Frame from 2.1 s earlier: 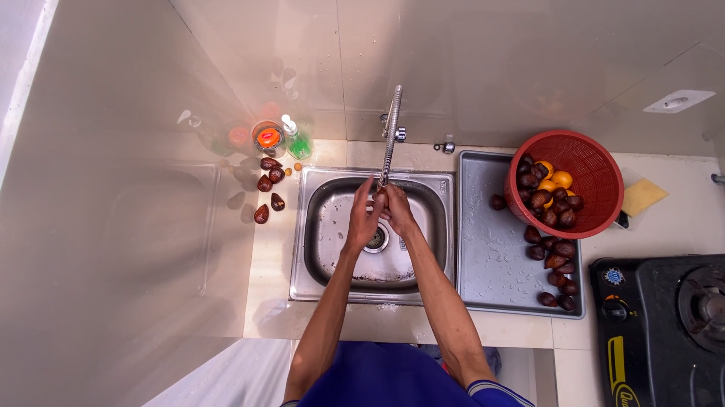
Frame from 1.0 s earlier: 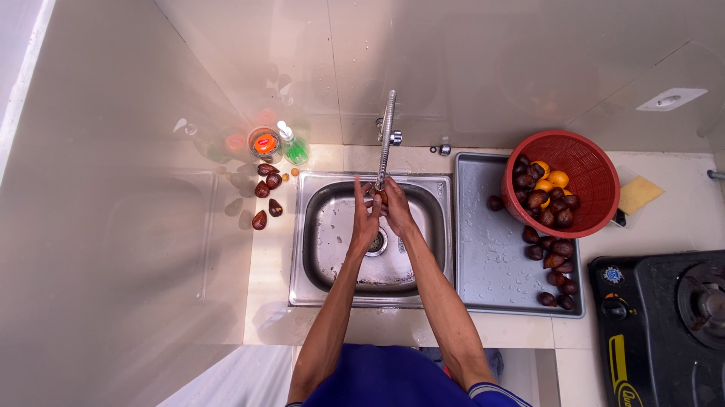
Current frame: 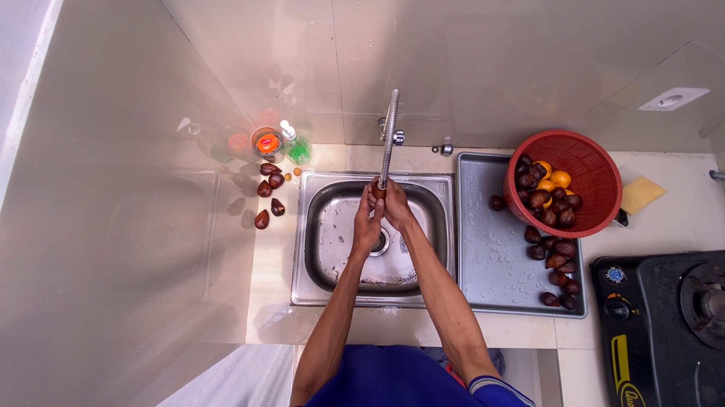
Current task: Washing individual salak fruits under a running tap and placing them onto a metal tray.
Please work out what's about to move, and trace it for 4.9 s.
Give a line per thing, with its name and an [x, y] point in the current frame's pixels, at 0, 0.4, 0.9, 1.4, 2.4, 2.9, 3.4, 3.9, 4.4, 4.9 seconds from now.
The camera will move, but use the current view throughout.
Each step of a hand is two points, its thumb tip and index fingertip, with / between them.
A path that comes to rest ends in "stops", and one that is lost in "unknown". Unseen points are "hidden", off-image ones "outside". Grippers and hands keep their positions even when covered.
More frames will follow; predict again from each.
left hand: [380, 201]/[364, 187] [366, 195]/[355, 181] [378, 204]/[363, 186] [385, 208]/[360, 187] [389, 209]/[369, 184] [373, 194]/[371, 194] [378, 198]/[369, 191] [378, 199]/[374, 192] [380, 198]/[379, 192] [363, 191]/[380, 204]
right hand: [375, 178]/[367, 179] [378, 184]/[369, 184] [377, 185]/[368, 183] [382, 187]/[378, 191] [381, 181]/[375, 182] [376, 181]/[374, 180] [377, 183]/[373, 184] [375, 185]/[371, 188] [376, 186]/[371, 192] [379, 184]/[371, 183]

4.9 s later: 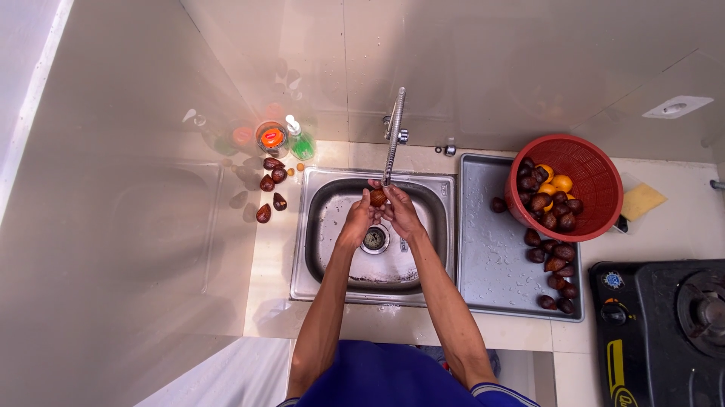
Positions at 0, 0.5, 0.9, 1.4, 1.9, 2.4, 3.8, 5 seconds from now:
left hand: [365, 188]/[382, 202] [372, 190]/[385, 199] [376, 190]/[388, 199] [377, 192]/[389, 201] [377, 190]/[389, 200] stops

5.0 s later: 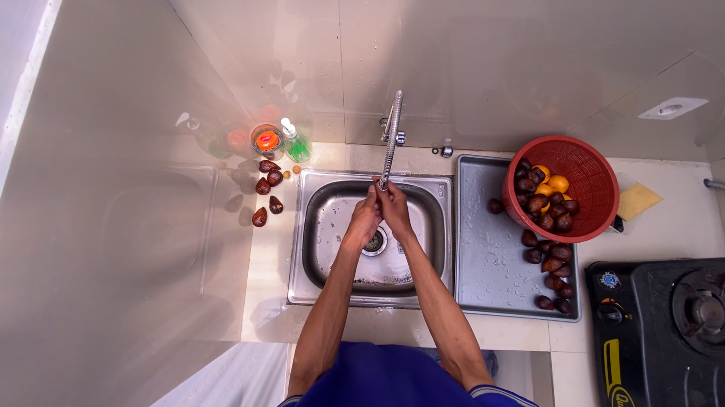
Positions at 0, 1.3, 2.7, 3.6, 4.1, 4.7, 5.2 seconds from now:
reddish-brown salak fruit: [378, 193] [380, 195] [376, 241] [551, 213] [544, 219] stops
dark brown salak fruit: [532, 256] [532, 256] [532, 256] [532, 256] [532, 256] [462, 238] [389, 201]
left hand: [377, 190]/[384, 201] [383, 193]/[387, 204] [376, 233]/[371, 239] [383, 279]/[374, 274] [381, 278]/[373, 277] [380, 273]/[375, 271] [360, 253]/[358, 249]
right hand: [379, 184]/[372, 182] [379, 185]/[371, 186] [373, 251]/[377, 232] [541, 217]/[560, 215] [517, 263]/[538, 255] [454, 239]/[465, 227] [393, 187]/[385, 189]

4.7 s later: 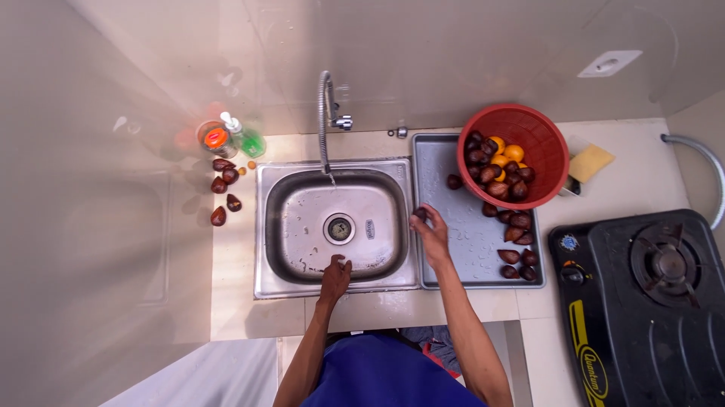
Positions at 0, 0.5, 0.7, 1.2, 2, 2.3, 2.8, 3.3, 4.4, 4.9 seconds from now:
dark brown salak fruit: [419, 215] [342, 185] [329, 176] [328, 179] [330, 179] [330, 175] [336, 179] stops
left hand: [348, 260]/[344, 259] [324, 241]/[323, 238] [320, 245]/[320, 242] [321, 244]/[322, 243] [324, 246]/[326, 244] [326, 246]/[327, 245] [326, 261]/[322, 258] [328, 264]/[323, 263] stops
right hand: [413, 217]/[424, 205] [346, 172]/[339, 175] [327, 170]/[326, 168] [332, 166]/[328, 171] [330, 163]/[326, 170] [336, 164]/[326, 164] [338, 165]/[331, 172] stops

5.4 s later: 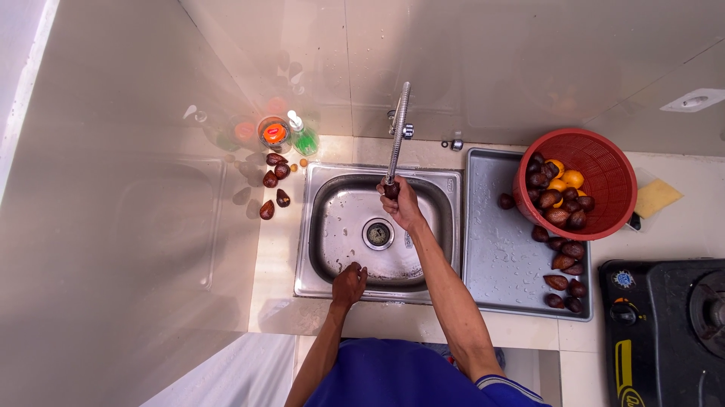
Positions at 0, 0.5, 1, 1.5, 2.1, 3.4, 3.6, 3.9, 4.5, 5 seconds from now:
right hand: [393, 175]/[382, 181] [395, 175]/[381, 184] [393, 175]/[381, 179] [387, 172]/[381, 175] [388, 168]/[373, 176] [372, 182]/[375, 177] [388, 171]/[377, 172] [384, 173]/[378, 172] [387, 171]/[381, 177] [390, 168]/[380, 178]

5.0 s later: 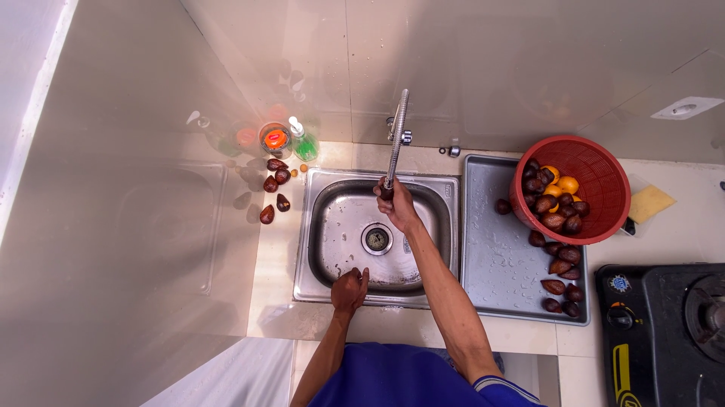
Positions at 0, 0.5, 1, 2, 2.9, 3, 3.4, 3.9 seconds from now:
dark brown salak fruit: [386, 191] [387, 192] [385, 185] [383, 187] [382, 189] [379, 187] [385, 192] [510, 195]
right hand: [390, 171]/[380, 181] [392, 172]/[381, 182] [386, 176]/[381, 173] [383, 175]/[376, 173] [385, 178]/[379, 173] [382, 182]/[379, 173] [389, 189]/[386, 181] [500, 196]/[518, 190]

